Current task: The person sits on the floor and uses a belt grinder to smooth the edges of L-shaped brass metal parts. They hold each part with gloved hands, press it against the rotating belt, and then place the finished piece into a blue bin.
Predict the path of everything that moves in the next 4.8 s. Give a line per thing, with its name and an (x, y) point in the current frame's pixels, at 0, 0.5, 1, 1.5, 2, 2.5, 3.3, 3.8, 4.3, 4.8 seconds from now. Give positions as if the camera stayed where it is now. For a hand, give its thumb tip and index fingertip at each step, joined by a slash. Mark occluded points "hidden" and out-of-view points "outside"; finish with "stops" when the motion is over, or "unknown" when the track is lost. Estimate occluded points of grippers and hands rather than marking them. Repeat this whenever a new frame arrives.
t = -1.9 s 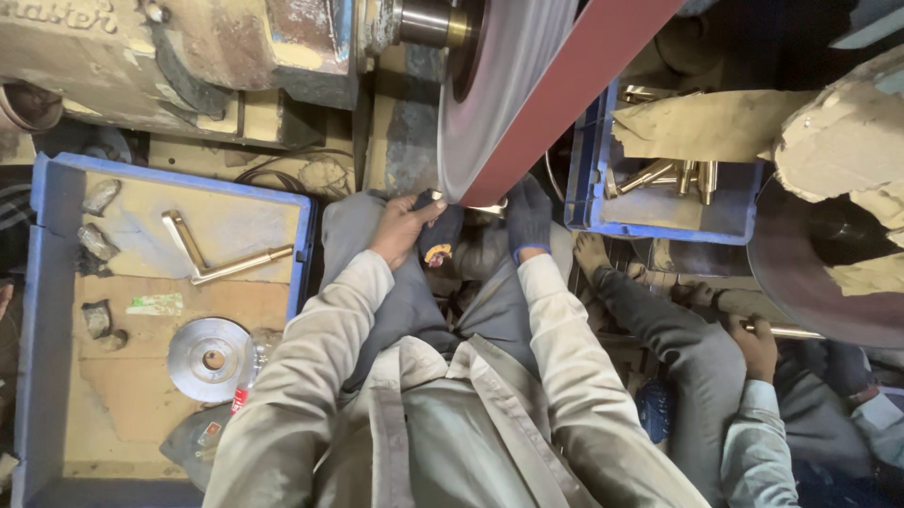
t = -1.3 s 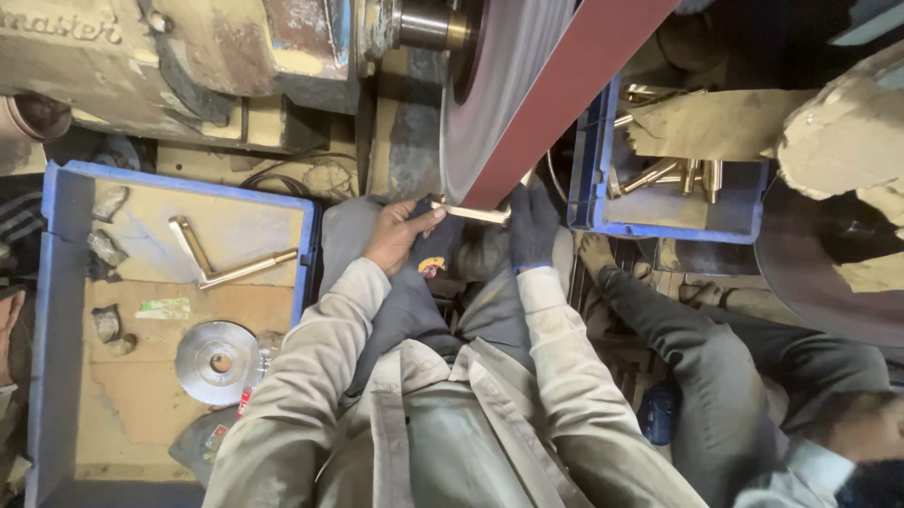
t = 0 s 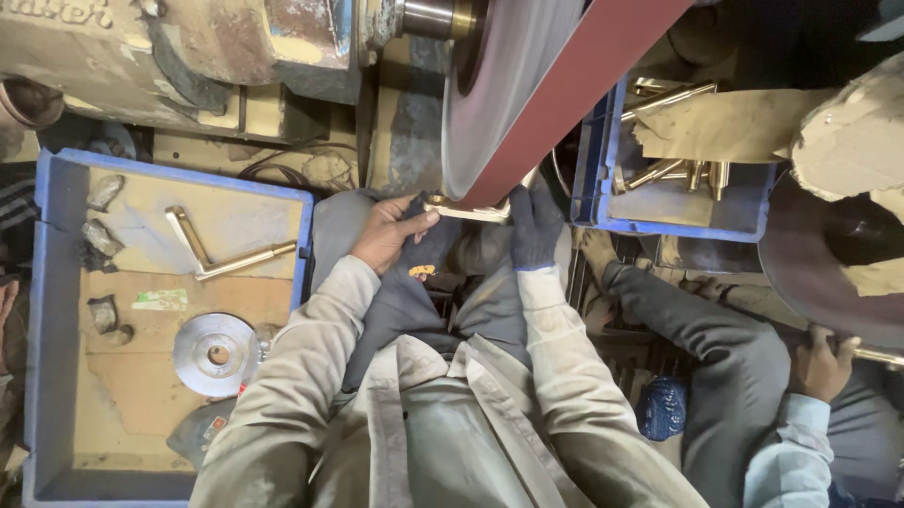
L-shaped brass part: (494, 214) (486, 208) (480, 211) (483, 215) (475, 210) (486, 291) (524, 299) (543, 299) (525, 304) (532, 266)
dark cloth pad with orange trim: (429, 246) (429, 235) (425, 233) (421, 248) (416, 239) (415, 285) (426, 275) (381, 295) (407, 259) (445, 255)
left hand: (434, 217)/(438, 204) (431, 205)/(431, 206) (426, 203)/(425, 208) (426, 216)/(430, 200) (420, 205)/(421, 206) (417, 227)/(438, 232) (435, 242)/(438, 234) (394, 289)/(383, 272) (419, 271)/(409, 235) (459, 242)/(463, 238)
right hand: (517, 190)/(515, 180) (508, 182)/(505, 171) (494, 188)/(490, 185) (509, 191)/(507, 178) (486, 200)/(483, 185) (507, 297)/(505, 280) (543, 307)/(550, 282) (552, 312)/(560, 286) (551, 313)/(551, 288) (556, 248)/(554, 234)

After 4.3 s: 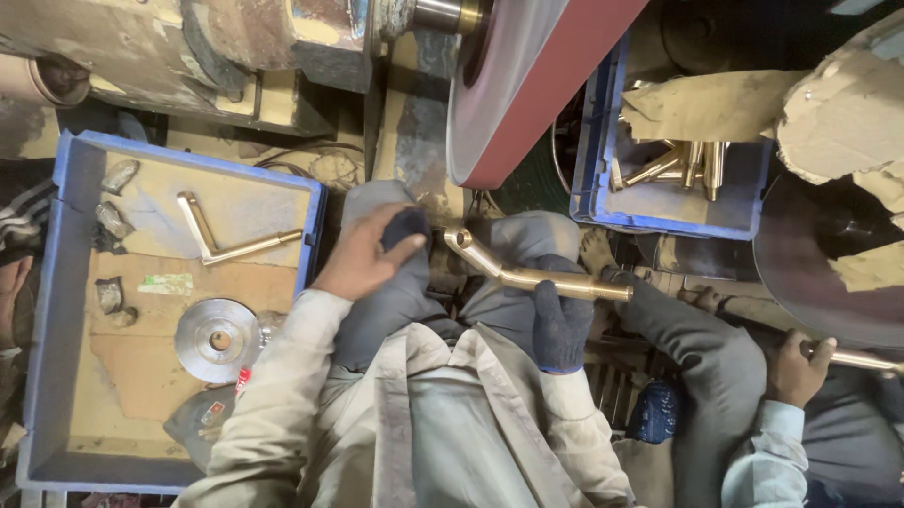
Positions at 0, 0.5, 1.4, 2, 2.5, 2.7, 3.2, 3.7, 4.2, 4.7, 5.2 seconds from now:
L-shaped brass part: (520, 278) (527, 246) (515, 210) (541, 281) (556, 290) (557, 291) (519, 285) (473, 280) (467, 270) stops
dark cloth pad with orange trim: (405, 231) (443, 234) (442, 222) (445, 268) (447, 270) (447, 273) (437, 257) (431, 236) (433, 231) (431, 235) (428, 240)
left hand: (417, 244)/(409, 208) (457, 221)/(461, 219) (450, 200)/(451, 207) (445, 243)/(465, 226) (450, 251)/(475, 225) (450, 250)/(475, 224) (443, 243)/(461, 218) (447, 217)/(454, 210) (451, 210)/(459, 209) (449, 208)/(461, 210) (439, 206)/(442, 204)
right hand: (544, 286)/(546, 264) (551, 227)/(550, 214) (531, 169)/(536, 161) (555, 295)/(569, 262) (755, 369)/(767, 372) (752, 373)/(763, 369) (553, 278)/(563, 261) (513, 278)/(496, 280) (509, 270)/(487, 264) (501, 273)/(485, 270) (502, 270)/(485, 274)

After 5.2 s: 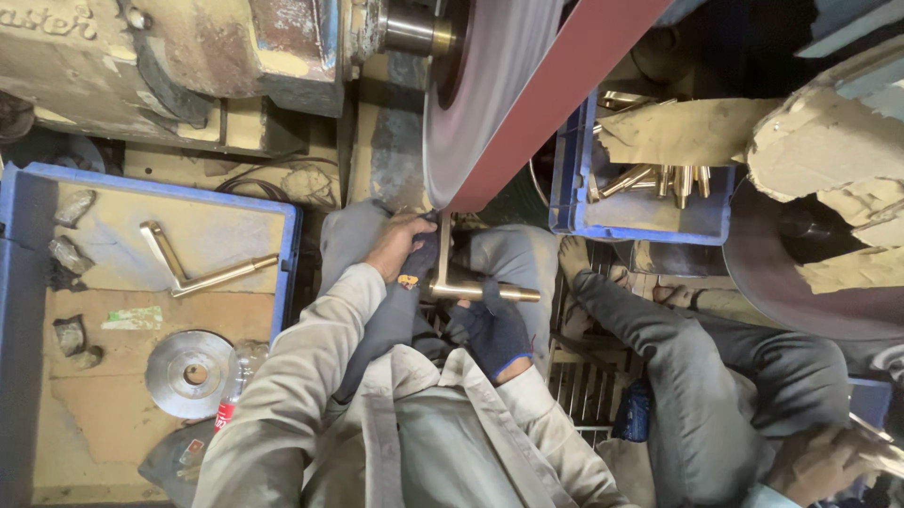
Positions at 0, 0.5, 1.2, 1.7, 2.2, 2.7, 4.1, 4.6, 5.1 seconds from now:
L-shaped brass part: (455, 288) (463, 256) (504, 324) (499, 309) (484, 255) (477, 240) (460, 220) (463, 229) (505, 337)
dark cloth pad with orange trim: (420, 258) (420, 249) (444, 306) (434, 272) (429, 242) (428, 235) (422, 226) (420, 238) (444, 306)
left hand: (428, 224)/(431, 221) (427, 215)/(434, 221) (450, 287)/(465, 269) (437, 255)/(441, 238) (433, 215)/(439, 217) (428, 206)/(433, 208) (414, 193)/(419, 197) (415, 209)/(426, 214) (453, 293)/(462, 254)
right hand: (495, 286)/(479, 292) (503, 250)/(491, 251) (549, 311)/(523, 303) (551, 290)/(530, 285) (533, 244)/(507, 239) (521, 225)/(498, 224) (500, 198)/(472, 199) (504, 216)/(486, 222) (543, 306)/(514, 311)

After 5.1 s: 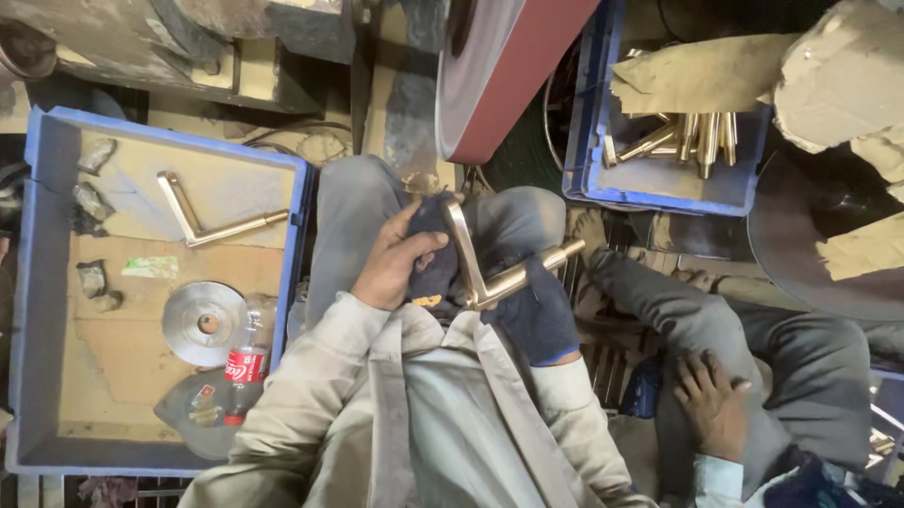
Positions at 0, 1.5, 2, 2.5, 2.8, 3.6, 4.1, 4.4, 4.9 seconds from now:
L-shaped brass part: (494, 289) (478, 224) (468, 191) (462, 180) (461, 180) (465, 195) (512, 302) (514, 304) (508, 309)
dark cloth pad with orange trim: (434, 254) (428, 206) (429, 193) (423, 186) (424, 185) (425, 193) (450, 265) (447, 263) (443, 271)
left hand: (442, 241)/(454, 202) (432, 179)/(432, 184) (428, 162)/(441, 164) (421, 155)/(433, 156) (422, 159)/(430, 161) (430, 163)/(435, 165) (455, 250)/(463, 205) (449, 257)/(461, 189) (449, 259)/(461, 191)
right hand: (536, 260)/(507, 265) (528, 222)/(502, 215) (512, 185)/(488, 182) (503, 171)/(478, 172) (501, 166)/(475, 170) (507, 191)/(489, 188) (562, 299)/(537, 283) (571, 299)/(550, 273) (636, 302)/(610, 284)

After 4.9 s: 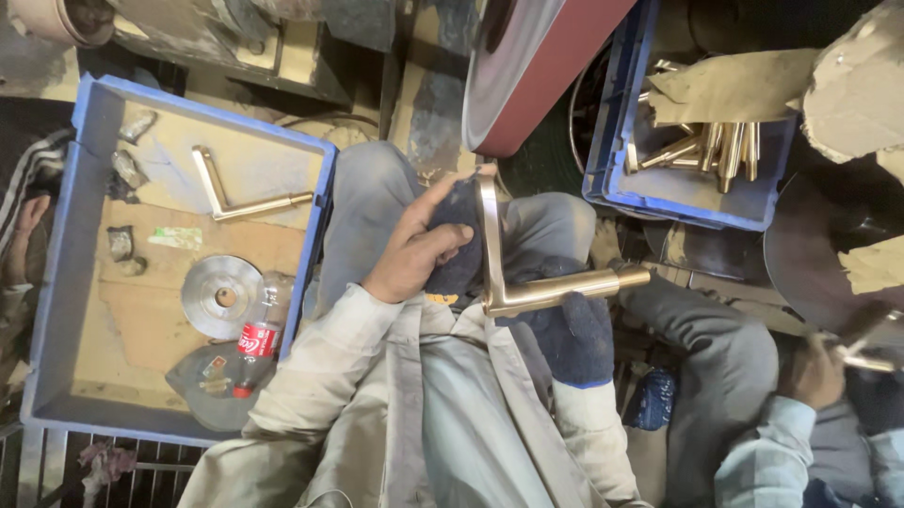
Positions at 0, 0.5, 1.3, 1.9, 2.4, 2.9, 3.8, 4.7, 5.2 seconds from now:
L-shaped brass part: (520, 295) (515, 300) (492, 195) (477, 163) (477, 163) (497, 224) (210, 151) hidden hidden
dark cloth pad with orange trim: (458, 247) (461, 253) (446, 200) (437, 182) (436, 183) (448, 218) hidden hidden (397, 179)
left hand: (465, 235)/(483, 168) (469, 239)/(482, 186) (454, 166)/(464, 179) (446, 147)/(457, 153) (442, 150)/(458, 160) (466, 225)/(456, 189) (299, 178)/(286, 161) unknown
right hand: (651, 299)/(625, 281) (824, 308)/(807, 304) (535, 190)/(509, 189) (518, 164)/(493, 165) (514, 161)/(482, 164) (468, 236)/(473, 236) (685, 171)/(688, 170) (675, 203)/(694, 176) (662, 181)/(669, 159)

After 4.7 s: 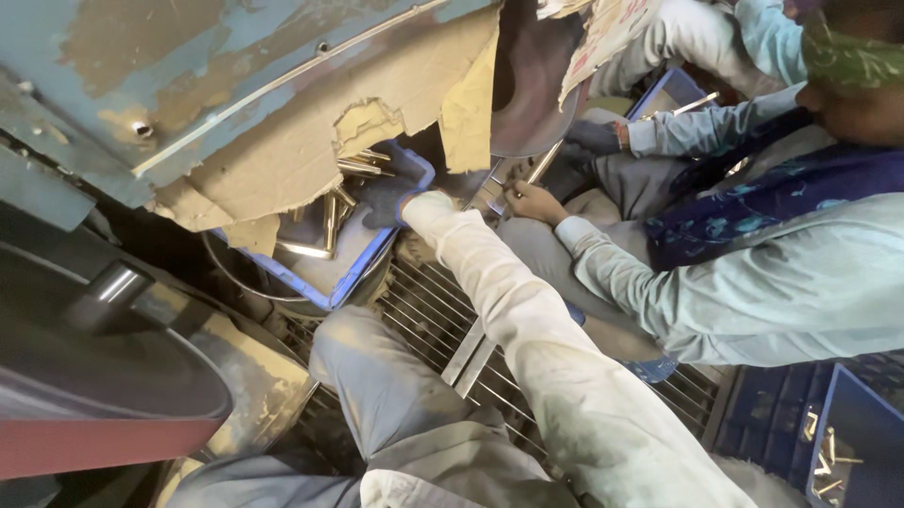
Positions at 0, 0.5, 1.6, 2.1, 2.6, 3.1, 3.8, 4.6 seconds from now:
L-shaped brass part: hidden hidden (345, 238) (346, 244) (365, 213) (410, 325) (324, 448) (316, 428)
right hand: (368, 222)/(353, 196) (341, 234)/(325, 218) (346, 215)/(347, 211) (336, 243)/(327, 234) (373, 168)/(367, 167) (420, 240)/(407, 255) (301, 388)/(279, 385) (320, 439)/(300, 408)

